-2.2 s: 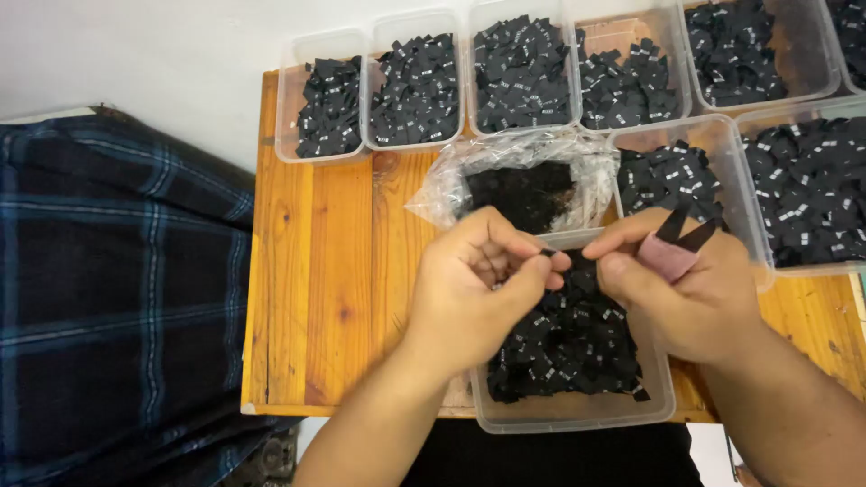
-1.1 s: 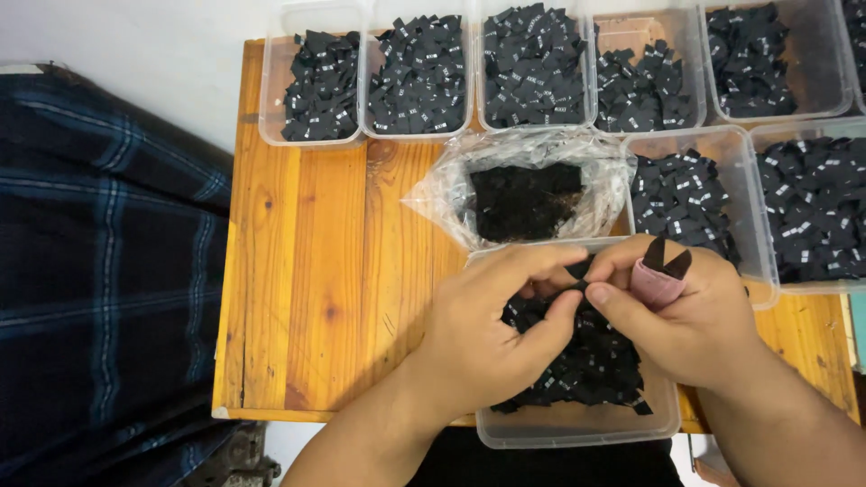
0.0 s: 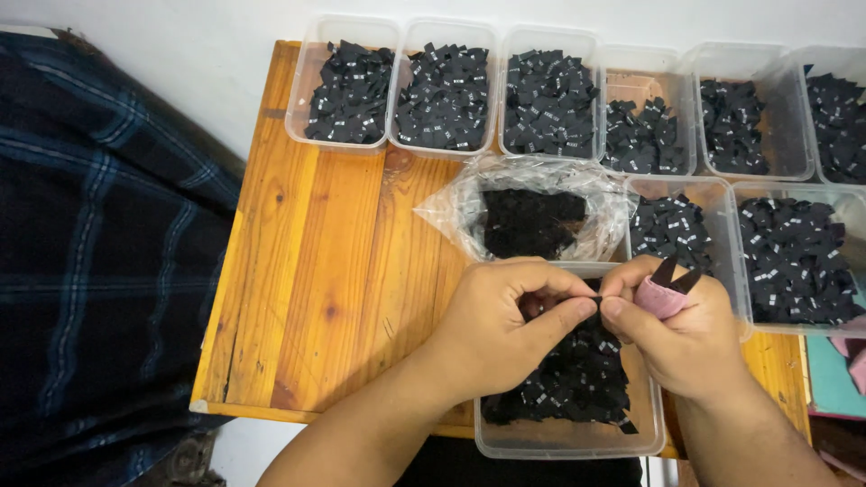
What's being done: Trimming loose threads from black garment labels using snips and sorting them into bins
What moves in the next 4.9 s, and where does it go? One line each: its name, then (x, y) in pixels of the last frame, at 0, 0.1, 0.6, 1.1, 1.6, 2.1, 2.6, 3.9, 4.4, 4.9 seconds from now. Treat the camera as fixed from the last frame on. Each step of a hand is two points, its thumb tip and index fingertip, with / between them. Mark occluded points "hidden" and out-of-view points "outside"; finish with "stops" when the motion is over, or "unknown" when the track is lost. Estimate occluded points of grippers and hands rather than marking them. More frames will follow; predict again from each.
pink-handled thread snips: (663, 292) (662, 292) (670, 288) (628, 292) (606, 294) (600, 303) (598, 303) (581, 297) (567, 275) (629, 264)
black garment label: (597, 300) (597, 303) (603, 300) (576, 268) (582, 273) (590, 282) (590, 284) (581, 283) (563, 270) (568, 265)
left hand: (590, 302)/(593, 302) (592, 305)/(595, 305) (599, 308)/(598, 303) (569, 273)/(572, 265) (574, 280)/(575, 270) (584, 287)/(587, 284) (583, 290)/(586, 293) (575, 290)/(575, 287) (557, 271)/(557, 278) (562, 275)/(566, 266)
right hand: (605, 298)/(604, 307) (608, 301)/(608, 308) (617, 301)/(613, 306) (629, 306)/(591, 305) (611, 308)/(589, 314) (605, 316)/(581, 310) (603, 316)/(583, 318) (585, 309)/(599, 334) (571, 290)/(590, 322) (633, 272)/(603, 300)

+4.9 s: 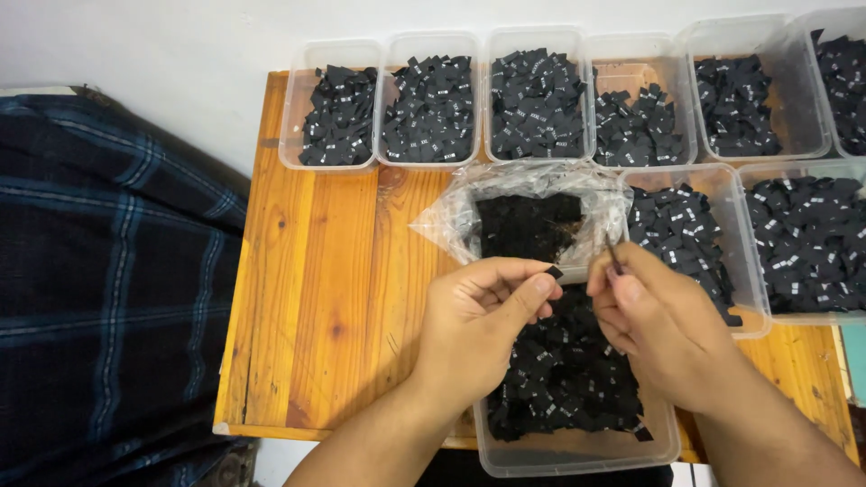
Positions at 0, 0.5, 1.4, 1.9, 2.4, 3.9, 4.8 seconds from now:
pink-handled thread snips: (617, 266) (644, 298) (603, 270) (629, 291) (624, 287) (649, 291) (582, 299)
black garment label: (553, 272) (572, 298) (544, 282) hidden hidden (581, 298) (549, 275)
left hand: (548, 283)/(552, 273) (569, 312)/(569, 255) (544, 290)/(527, 238) (545, 295)/(546, 246) (559, 304)/(565, 246) (578, 303)/(576, 300) (547, 283)/(548, 278)
right hand: (620, 275)/(595, 304) (589, 301)/(590, 292) (607, 281)/(615, 252) (649, 269)/(585, 237) (639, 260)/(578, 229) (597, 302)/(596, 302) (583, 315)/(556, 303)

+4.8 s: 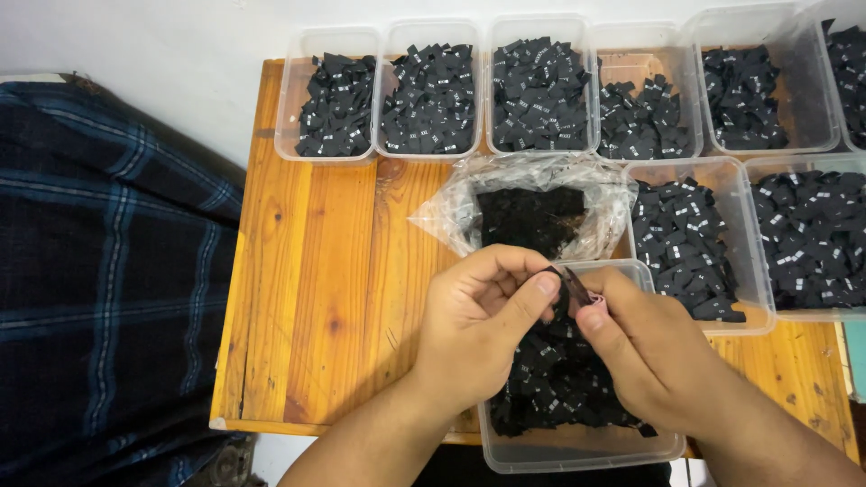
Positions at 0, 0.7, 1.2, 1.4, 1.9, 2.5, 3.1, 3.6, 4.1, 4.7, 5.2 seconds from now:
pink-handled thread snips: (586, 296) (586, 303) (582, 303) (582, 303) (579, 302) (582, 297) (582, 302) (586, 287) (651, 287) (747, 221) (700, 231)
black garment label: (553, 272) (561, 285) (560, 284) (561, 284) (560, 286) (559, 281) (558, 284) (556, 278) (572, 282) hidden hidden
left hand: (551, 281)/(552, 275) (555, 293)/(557, 290) (556, 293)/(558, 290) (556, 292)/(558, 292) (555, 292)/(556, 292) (557, 292)/(558, 289) (555, 292)/(556, 292) (555, 289)/(559, 284) (567, 300)/(570, 252) (540, 273)/(547, 259) (524, 252)/(541, 243)
right hand: (587, 312)/(558, 299) (586, 316)/(575, 320) (586, 314)/(577, 327) (584, 315)/(590, 337) (581, 312)/(593, 338) (588, 311)/(587, 329) (582, 314)/(597, 336) (589, 302)/(565, 303) (601, 296)/(597, 280) (702, 224)/(700, 238) (676, 241)/(692, 263)

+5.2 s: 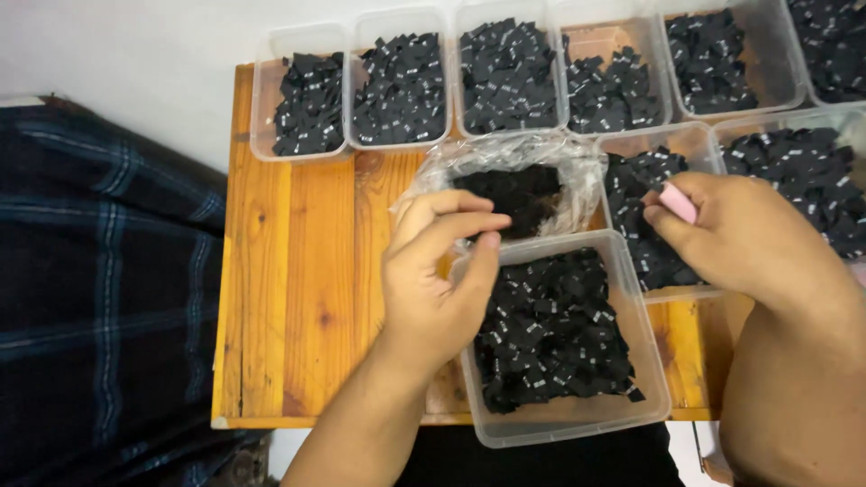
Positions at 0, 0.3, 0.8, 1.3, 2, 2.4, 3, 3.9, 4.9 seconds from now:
pink-handled thread snips: (673, 199) (685, 184) (678, 194) (681, 218) (636, 277) (642, 272) (639, 271) (626, 272) (615, 254)
black garment label: hidden hidden hidden hidden (570, 283) (566, 278) (564, 273) (562, 267) (543, 258)
left hand: (491, 230)/(505, 220) (519, 297)/(533, 297) (539, 303)/(550, 306) (560, 284)/(565, 284) (558, 286)/(565, 291) (550, 273)/(557, 281) (531, 253)/(537, 262) (555, 282)/(561, 237) (545, 273)/(543, 247)
right hand: (650, 210)/(668, 232) (656, 198)/(645, 184) (646, 204)/(636, 185) (630, 229)/(622, 209) (586, 284)/(584, 284) (588, 280)/(586, 285) (589, 279)/(588, 284) (580, 264)/(576, 273) (614, 274)/(595, 231)

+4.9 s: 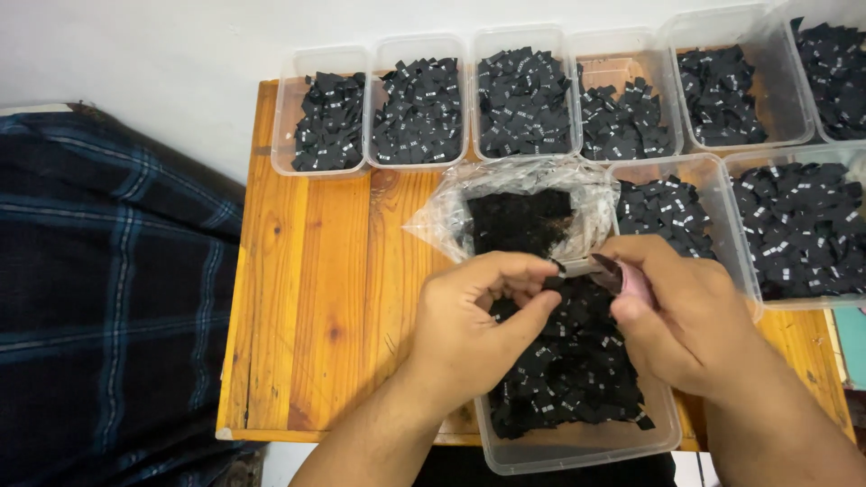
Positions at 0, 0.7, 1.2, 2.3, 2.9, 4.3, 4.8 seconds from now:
pink-handled thread snips: (624, 280) (601, 283) (600, 285) (601, 285) (599, 290) (624, 303) (637, 311)
left hand: (555, 296)/(554, 271) (544, 289)/(545, 265) (549, 298)/(547, 266) (547, 299)/(545, 264) (549, 300)/(546, 268) (553, 299)/(547, 261) (538, 290)/(551, 292)
right hand: (622, 299)/(604, 256) (583, 292)/(584, 260) (583, 298)/(579, 262) (590, 294)/(585, 274) (579, 305)/(585, 269) (571, 313)/(573, 283) (577, 337)/(579, 302)

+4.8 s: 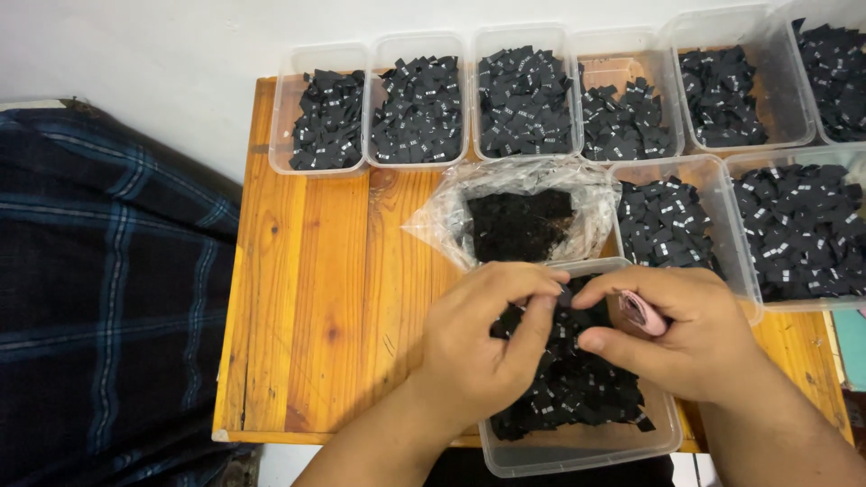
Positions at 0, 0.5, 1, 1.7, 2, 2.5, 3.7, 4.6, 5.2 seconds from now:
pink-handled thread snips: (641, 313) (642, 308) (637, 305) (646, 299) (642, 298) (647, 299) (584, 309) stops
black garment label: (563, 295) (575, 314) (561, 305) (576, 306) (577, 302) (577, 299) (561, 291) stops
left hand: (543, 292)/(557, 294) (556, 311)/(576, 295) (561, 311)/(565, 271) (563, 307)/(566, 297) (577, 308)/(580, 299) (573, 304)/(577, 288) (553, 305)/(554, 293) stops
right hand: (581, 339)/(583, 304) (586, 321)/(596, 322) (581, 316)/(587, 316) (587, 310)/(590, 307) (584, 307)/(588, 305) (593, 300)/(593, 300) (587, 325)/(567, 318) (583, 324)/(566, 328) (582, 323)/(566, 327)

